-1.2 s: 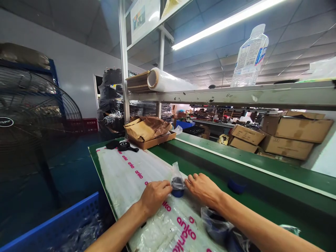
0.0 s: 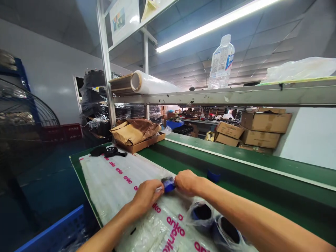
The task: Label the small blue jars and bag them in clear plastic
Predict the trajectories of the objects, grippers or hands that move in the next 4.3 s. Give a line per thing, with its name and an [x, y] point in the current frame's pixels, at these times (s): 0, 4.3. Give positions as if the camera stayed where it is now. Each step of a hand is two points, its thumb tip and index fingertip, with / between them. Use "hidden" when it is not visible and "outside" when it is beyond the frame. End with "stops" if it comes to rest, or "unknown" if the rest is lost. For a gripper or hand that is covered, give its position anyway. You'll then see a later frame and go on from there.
blue jar in clear bag: [169, 184] [174, 178]

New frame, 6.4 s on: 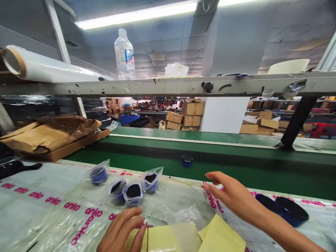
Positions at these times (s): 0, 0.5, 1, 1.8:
blue jar in clear bag: [118, 191] [118, 191] [118, 191] [113, 205]
blue jar with black lid: [187, 162] [172, 157] [69, 208] [80, 210]
right hand: [204, 183]/[203, 177] [171, 160]/[173, 153] [63, 218]/[79, 200] [111, 195]/[110, 195]

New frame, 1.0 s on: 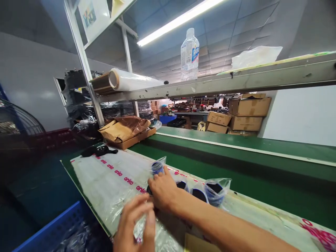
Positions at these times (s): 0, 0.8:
blue jar in clear bag: [181, 186] [180, 199]
right hand: [145, 196]/[152, 184] [178, 189]/[175, 188]

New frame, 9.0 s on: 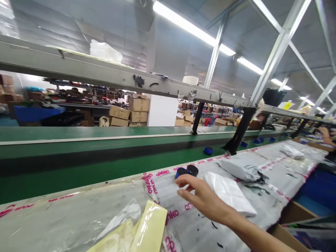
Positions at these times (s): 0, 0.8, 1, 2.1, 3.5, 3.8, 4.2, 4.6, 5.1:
blue jar with black lid: [182, 174] [182, 174] [182, 174] [183, 176] [175, 181] [174, 181] [174, 182] [172, 183] [171, 188]
blue jar with black lid: [193, 171] [193, 171] [193, 169] [201, 166] [195, 179] stops
right hand: [179, 190]/[175, 185] [204, 175]/[202, 163] [195, 175]/[193, 159] [189, 185]/[184, 167] [200, 188]/[185, 171] [198, 187]/[188, 170] [201, 187]/[187, 172] [196, 188]/[185, 172] [195, 187]/[190, 167]

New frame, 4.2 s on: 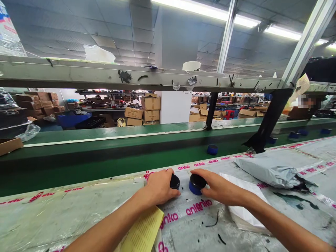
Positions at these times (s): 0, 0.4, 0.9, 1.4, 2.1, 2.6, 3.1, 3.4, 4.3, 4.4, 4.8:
blue jar with black lid: [174, 183] [172, 183] [170, 189] [170, 189] [170, 189] [170, 189] [170, 189] [170, 189] [170, 189] [169, 190] [167, 190]
yellow label sheet: [144, 231] [144, 231] [146, 226] [141, 238] [145, 240] [144, 243] [149, 247] [149, 248] [146, 241] stops
left hand: [179, 194]/[174, 177] [181, 197]/[171, 177] [149, 223]/[155, 191] [145, 222]/[149, 216] [152, 220]/[152, 216] [151, 217]/[145, 232] [153, 214]/[156, 227] [153, 213]/[153, 231] [162, 205]/[161, 177] [169, 204]/[166, 177] [166, 200]/[165, 184]
right hand: [206, 190]/[191, 172] [200, 191]/[188, 172] [198, 190]/[193, 167] [186, 186]/[185, 168] [170, 198]/[164, 176] [154, 215]/[153, 219] [158, 217]/[157, 226] [159, 217]/[158, 226] [177, 182]/[177, 189] [176, 181]/[177, 190] [172, 183]/[172, 190]

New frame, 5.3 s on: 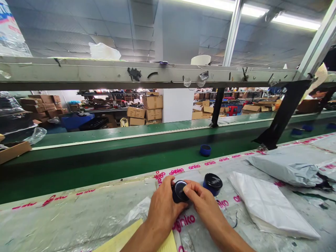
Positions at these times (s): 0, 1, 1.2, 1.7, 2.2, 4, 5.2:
blue jar with black lid: [180, 192] [181, 193] [181, 193] [182, 194] [182, 194] [172, 186] [172, 186]
yellow label sheet: [168, 244] [168, 244] [168, 244] [168, 244] [168, 244] hidden outside
right hand: [183, 185]/[185, 196] [185, 187]/[186, 196] [185, 187]/[185, 196] [186, 188]/[186, 186] [186, 185]/[185, 187] [202, 235]/[195, 223] [191, 229]/[189, 236]

